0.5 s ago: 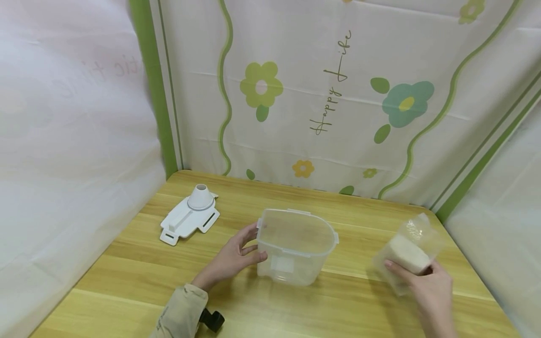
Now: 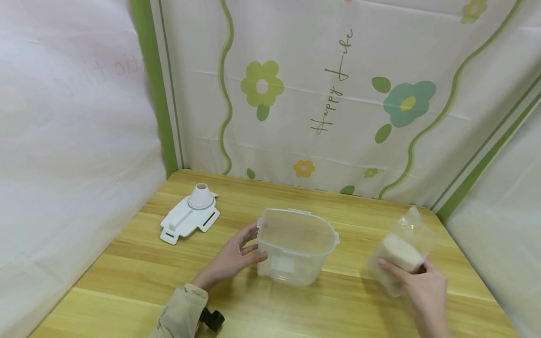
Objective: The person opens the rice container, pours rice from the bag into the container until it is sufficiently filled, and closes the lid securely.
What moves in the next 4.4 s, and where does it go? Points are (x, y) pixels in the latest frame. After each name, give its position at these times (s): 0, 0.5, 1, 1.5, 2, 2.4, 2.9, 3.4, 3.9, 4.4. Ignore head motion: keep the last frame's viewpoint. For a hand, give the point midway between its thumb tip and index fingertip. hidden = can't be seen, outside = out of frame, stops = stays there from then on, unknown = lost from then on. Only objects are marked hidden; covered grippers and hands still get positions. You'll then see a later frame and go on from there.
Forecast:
clear plastic rice bag: (401, 253) (390, 248) (373, 233) (349, 220) (331, 218) (324, 220) (320, 222) (315, 226) stops
right hand: (394, 260) (384, 256) (370, 245) (358, 230) (351, 224) (348, 221) stops

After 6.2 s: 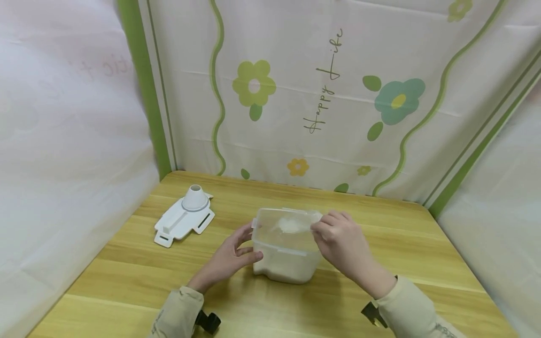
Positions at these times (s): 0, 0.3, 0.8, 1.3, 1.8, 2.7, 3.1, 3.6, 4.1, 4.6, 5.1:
clear plastic rice bag: (298, 224) (301, 226) (298, 225) (307, 226) (315, 221) (319, 224) (334, 214) (330, 214) (331, 214) (338, 210) (347, 206)
right hand: (315, 231) (316, 233) (320, 232) (322, 225) (323, 218) (324, 221) (338, 206) (334, 203) (333, 201) (346, 194) (366, 195)

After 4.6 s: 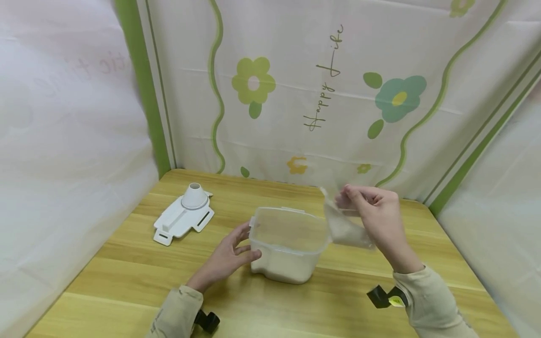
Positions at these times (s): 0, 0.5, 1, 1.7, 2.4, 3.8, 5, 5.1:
clear plastic rice bag: (338, 208) (347, 204) (343, 215) (329, 212) (296, 222) (289, 232) (299, 234) (300, 234)
right hand: (346, 192) (366, 193) (358, 204) (331, 205) (298, 237) (299, 246) (317, 234) (318, 233)

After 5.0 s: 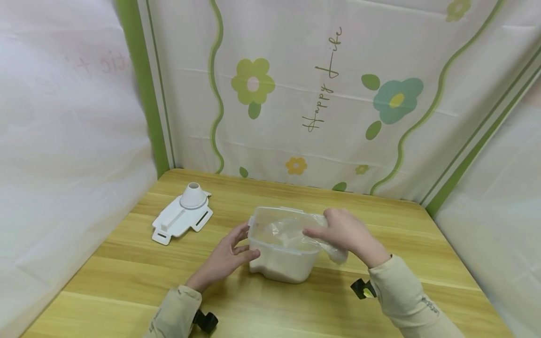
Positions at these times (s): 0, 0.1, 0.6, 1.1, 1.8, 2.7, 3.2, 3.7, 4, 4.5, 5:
clear plastic rice bag: (298, 234) (298, 234) (302, 229) (303, 230) (303, 228) (302, 228) (302, 227) (305, 220) (305, 218) (313, 221) (320, 222)
right hand: (315, 234) (316, 232) (322, 223) (323, 219) (318, 215) (318, 212) (312, 210) (306, 201) (305, 197) (321, 200) (340, 204)

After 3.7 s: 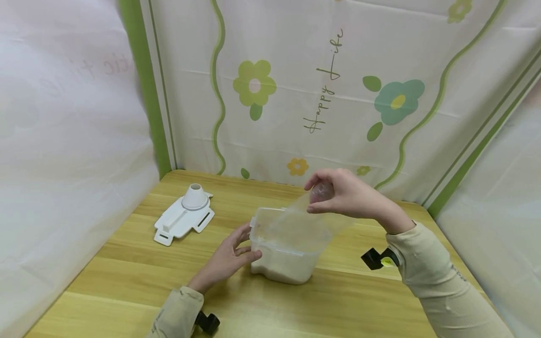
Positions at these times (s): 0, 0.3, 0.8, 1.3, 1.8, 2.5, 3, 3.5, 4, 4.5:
clear plastic rice bag: (306, 222) (306, 219) (314, 222) (321, 223) (321, 228) (314, 236) (318, 232) (334, 224) (340, 225) (352, 222)
right hand: (307, 202) (306, 198) (322, 202) (341, 206) (347, 216) (343, 230) (345, 231) (358, 230) (366, 232) (378, 232)

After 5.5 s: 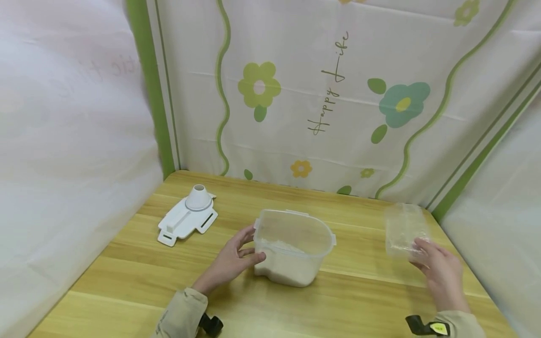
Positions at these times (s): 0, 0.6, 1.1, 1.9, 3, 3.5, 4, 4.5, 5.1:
clear plastic rice bag: (407, 232) (402, 244) (405, 246) (407, 247) (411, 248) stops
right hand: (419, 241) (419, 247) (421, 253) (426, 251) (361, 244) (343, 251) (327, 257) (325, 258) (317, 259)

